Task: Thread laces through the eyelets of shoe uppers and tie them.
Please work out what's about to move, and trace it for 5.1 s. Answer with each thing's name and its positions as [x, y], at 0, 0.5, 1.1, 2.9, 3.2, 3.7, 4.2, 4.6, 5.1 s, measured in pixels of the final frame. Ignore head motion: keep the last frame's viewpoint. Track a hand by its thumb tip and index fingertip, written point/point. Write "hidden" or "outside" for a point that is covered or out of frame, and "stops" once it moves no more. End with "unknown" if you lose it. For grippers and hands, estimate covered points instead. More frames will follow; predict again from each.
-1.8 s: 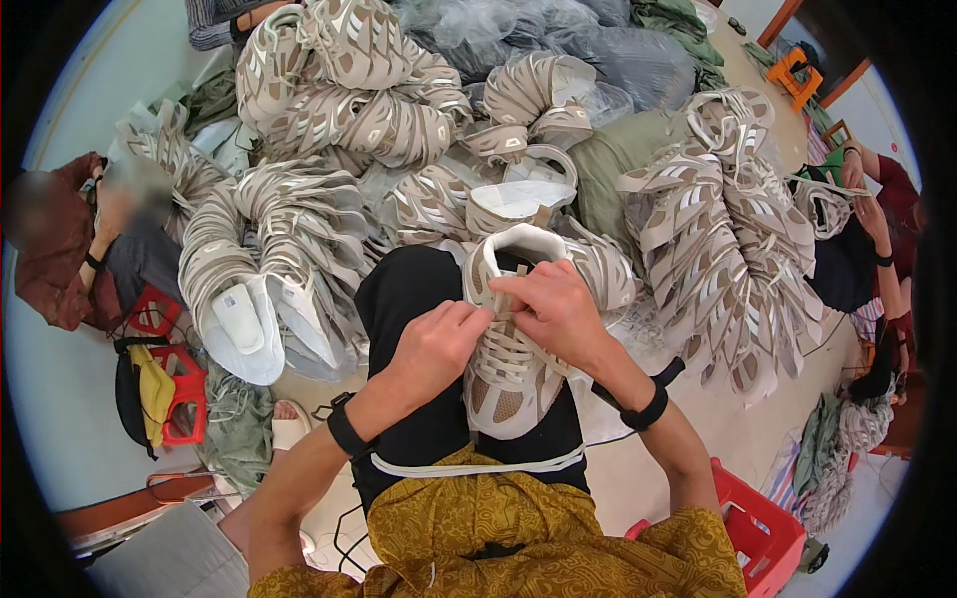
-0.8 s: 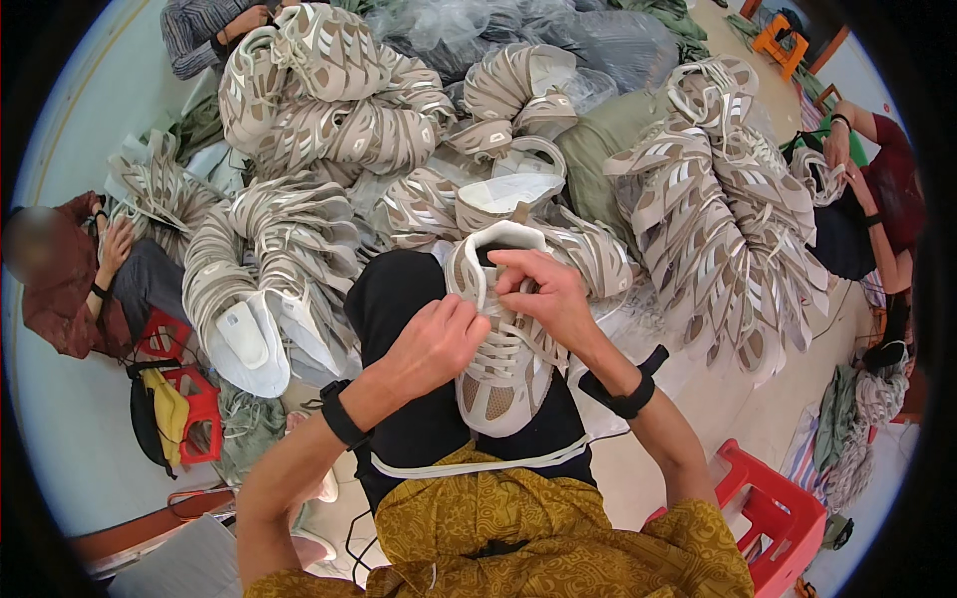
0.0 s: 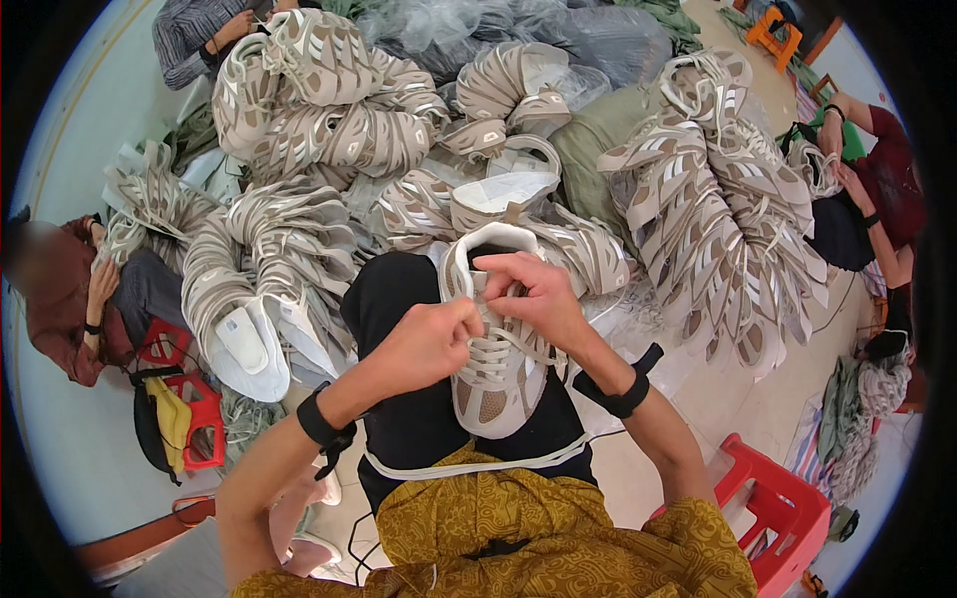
left hand: [458, 337]/[471, 326] [446, 326]/[452, 314] [476, 308]/[484, 321] [496, 323]/[502, 335] [503, 324]/[503, 341] [468, 309]/[478, 316] [486, 316]/[466, 315] [464, 316]/[451, 318] [464, 375]/[453, 376]
right hand: [497, 304]/[481, 264] [473, 329]/[444, 297] [492, 321]/[468, 296] [472, 313]/[466, 285] [484, 302]/[472, 271] [485, 324]/[463, 294] [493, 361]/[477, 326] [491, 344]/[474, 309] [466, 334]/[457, 297]

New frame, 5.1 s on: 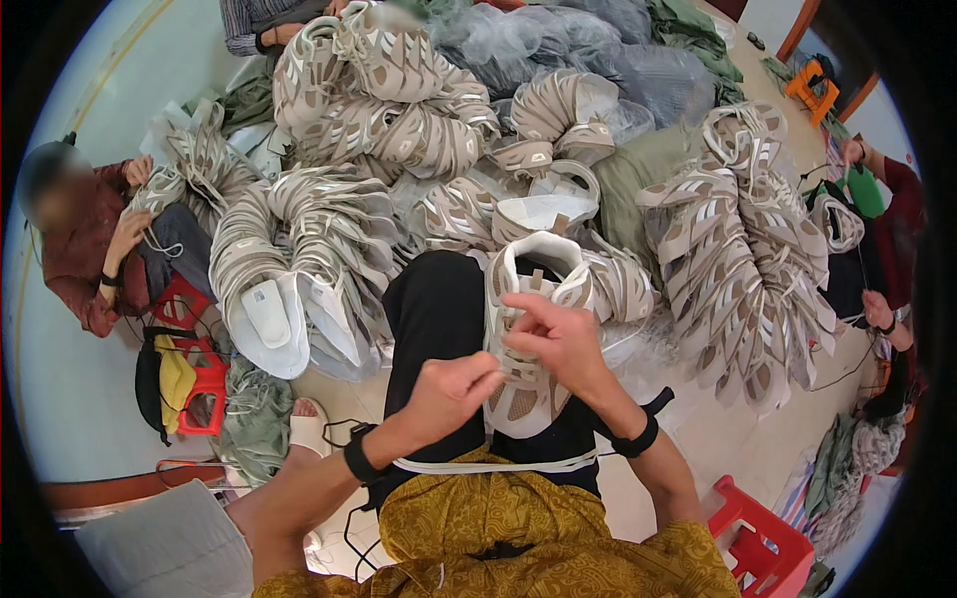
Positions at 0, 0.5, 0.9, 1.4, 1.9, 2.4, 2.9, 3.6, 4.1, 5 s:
white shoelace: [516, 363] [517, 367] [520, 361] [511, 416] [502, 375] [481, 427] [521, 357] [526, 355] [528, 352] [527, 368]
left hand: [501, 376]/[490, 375] [491, 350]/[495, 357] [516, 340]/[509, 359] [519, 493]/[511, 488] [490, 360]/[499, 379] [359, 359]/[381, 373] [472, 362]/[465, 347] [508, 314]/[518, 302] [492, 317]/[484, 313] [518, 348]/[509, 340]
right hand: [510, 337]/[506, 302] [512, 343]/[492, 313] [490, 438]/[462, 439] [486, 386]/[473, 356] [476, 478]/[464, 483] [477, 486]/[455, 479] [587, 363]/[579, 320] [569, 245]/[555, 223] [586, 318]/[577, 302] [562, 365]/[525, 315]

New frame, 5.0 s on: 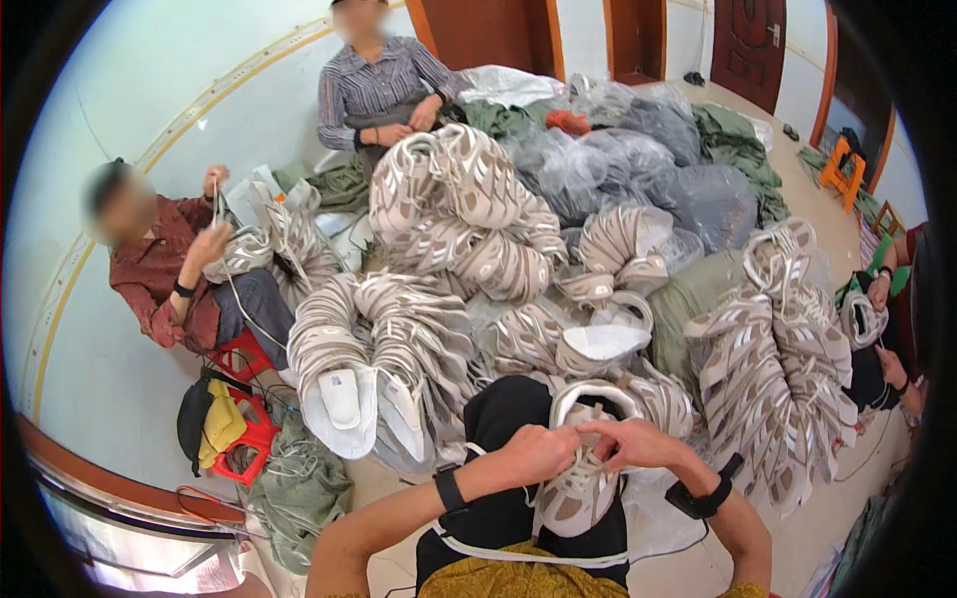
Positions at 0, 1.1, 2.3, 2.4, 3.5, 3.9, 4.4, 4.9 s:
beige and white shoe upper: [585, 457] [582, 454] [583, 448] [589, 448] [589, 447] [586, 449] [602, 433] [604, 428]
white shoelace: [577, 472] [575, 463] [611, 474] [626, 476] [629, 485] [589, 443] [596, 434] [573, 510]
left hand: [571, 456]/[565, 449] [562, 451]/[559, 446] [558, 448]/[559, 443] [564, 449]/[564, 444] [560, 447]/[557, 441] [577, 438]/[577, 434] [572, 443]/[571, 446] [544, 515]/[554, 503]
right hand: [607, 471]/[580, 429] [591, 457]/[574, 431] [727, 586]/[726, 561] [781, 580]/[787, 553] [731, 470]/[733, 445] [614, 436]/[602, 419] [603, 420]/[596, 404] [603, 421]/[596, 404]

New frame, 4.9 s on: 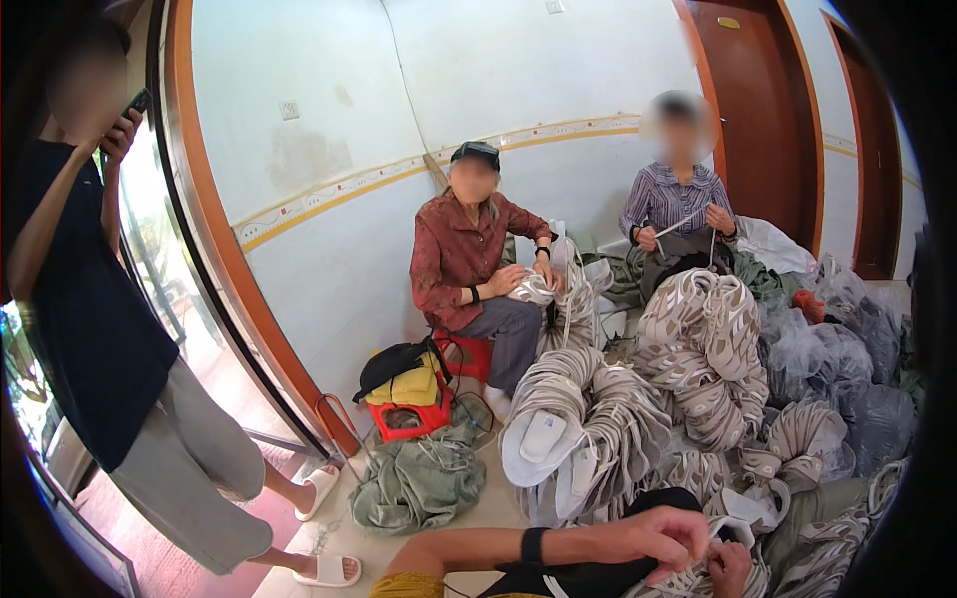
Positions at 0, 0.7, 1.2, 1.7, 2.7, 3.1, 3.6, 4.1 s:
beige and white shoe upper: [709, 565] [701, 568] [703, 565] [683, 583] [670, 584] [669, 582] [673, 579] [681, 576]
white shoelace: [694, 568] [637, 514] [634, 509] [659, 527] [682, 581] [687, 587] [685, 584] [713, 563]
left hand: [678, 561]/[685, 559] [543, 384]/[551, 384] [569, 373]/[575, 372] [608, 419]/[621, 397] [677, 563]/[688, 559] [669, 592]/[695, 583] [675, 575]/[697, 562] [679, 574]/[692, 570]
right hand: [710, 561]/[716, 545] [694, 563]/[701, 555] [684, 562]/[687, 540] [690, 569]/[688, 547] [705, 585]/[718, 562] outside/[712, 590] outside/[704, 587] [802, 504]/[829, 465]

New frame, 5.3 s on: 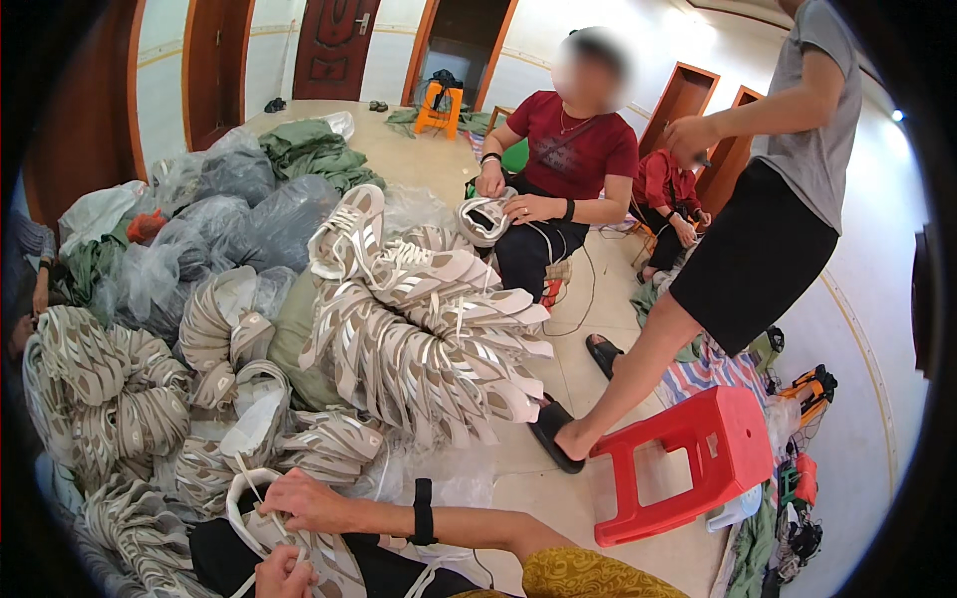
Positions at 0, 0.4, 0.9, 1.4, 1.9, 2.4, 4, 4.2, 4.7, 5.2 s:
beige and white shoe upper: [296, 541] [296, 542] [304, 537] [304, 537] [304, 537] [304, 537] [306, 534] [310, 531] [306, 521] [293, 522]
white shoelace: [299, 550] [291, 567] [351, 596] [355, 594] [322, 580] [294, 571] [322, 563] [317, 558] [303, 553] [306, 567]
left hand: [303, 568]/[305, 573] outside outside outside outside outside/[256, 592] [295, 564]/[289, 564] [307, 558]/[299, 555] [325, 585]/[314, 577] [379, 592]/[367, 593]
right hand: [294, 527]/[268, 513] [297, 550]/[274, 543] [409, 592]/[389, 589] [424, 549]/[407, 546] [509, 550]/[493, 545] [375, 551]/[337, 545] [288, 525]/[267, 516] [296, 524]/[274, 515] [292, 515]/[277, 511] [290, 546]/[265, 539]

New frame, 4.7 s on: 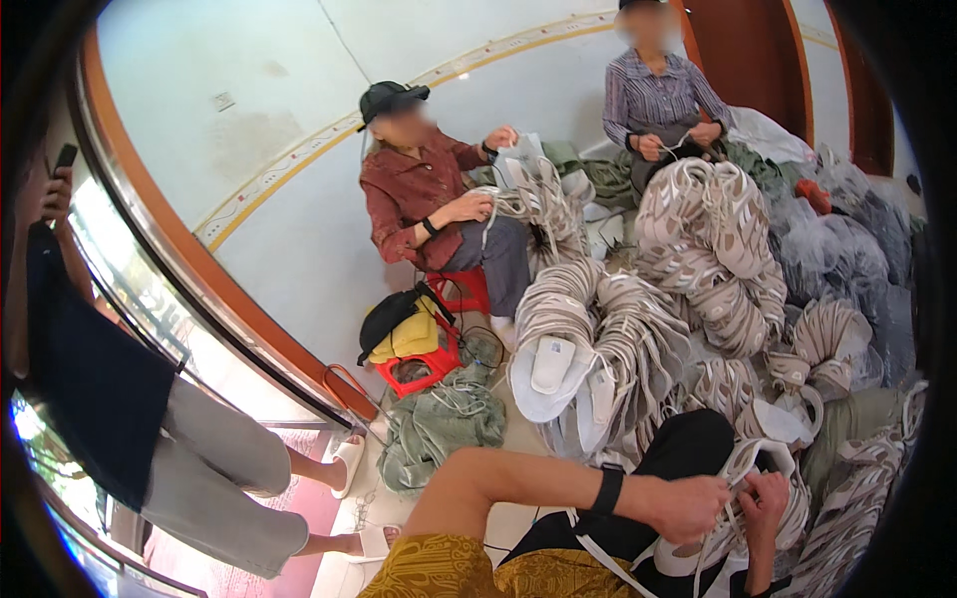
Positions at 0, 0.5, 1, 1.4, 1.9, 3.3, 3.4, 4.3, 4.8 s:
beige and white shoe upper: [736, 508] [738, 500] [753, 468] [759, 462] hidden [731, 511] [730, 511] [737, 508] [761, 492]
white shoelace: [721, 516] [713, 522] [734, 487] hidden hidden [716, 528] [718, 524] [704, 530] [765, 479]
left hand: [689, 538]/[694, 527] [685, 586]/[679, 574] [698, 577]/[703, 565] [712, 477]/[699, 498] [695, 524]/[686, 531] [718, 502]/[729, 498] [707, 493]/[718, 490] [671, 549]/[689, 527] [745, 418]/[746, 430]
right hand: [745, 496]/[751, 483] [725, 503]/[732, 481] [703, 505]/[698, 489] [688, 541]/[686, 532] outside/[616, 591] [737, 526]/[739, 520] [739, 535]/[741, 529] [723, 531]/[730, 527] [795, 499]/[801, 463]

